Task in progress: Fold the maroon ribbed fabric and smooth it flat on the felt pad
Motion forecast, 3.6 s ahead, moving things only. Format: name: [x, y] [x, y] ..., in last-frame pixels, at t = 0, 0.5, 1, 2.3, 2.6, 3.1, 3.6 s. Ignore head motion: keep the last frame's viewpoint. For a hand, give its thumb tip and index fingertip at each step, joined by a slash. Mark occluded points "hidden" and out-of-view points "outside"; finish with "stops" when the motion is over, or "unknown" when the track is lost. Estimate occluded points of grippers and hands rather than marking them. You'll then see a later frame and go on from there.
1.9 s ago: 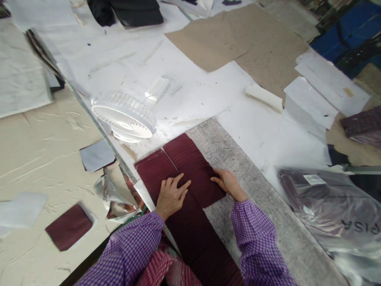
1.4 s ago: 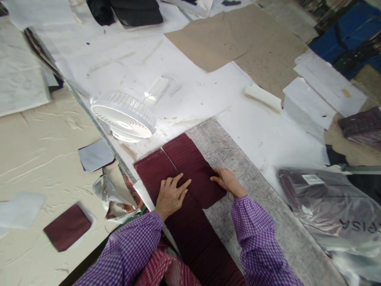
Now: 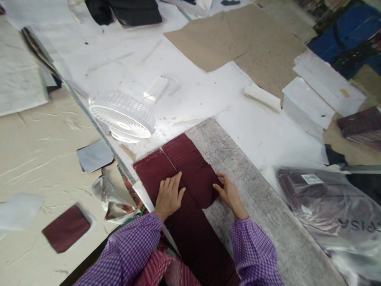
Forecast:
left hand: [184, 188]/[181, 173] [184, 189]/[184, 176] [184, 190]/[186, 176] [186, 190]/[190, 181] [185, 190]/[190, 180] [183, 188]/[188, 177] [184, 190]/[191, 181]
right hand: [215, 184]/[216, 176] [212, 185]/[216, 175] [211, 186]/[214, 176] [204, 175]/[204, 174] [211, 180]/[213, 172] [215, 183]/[215, 177] [202, 176]/[199, 165]

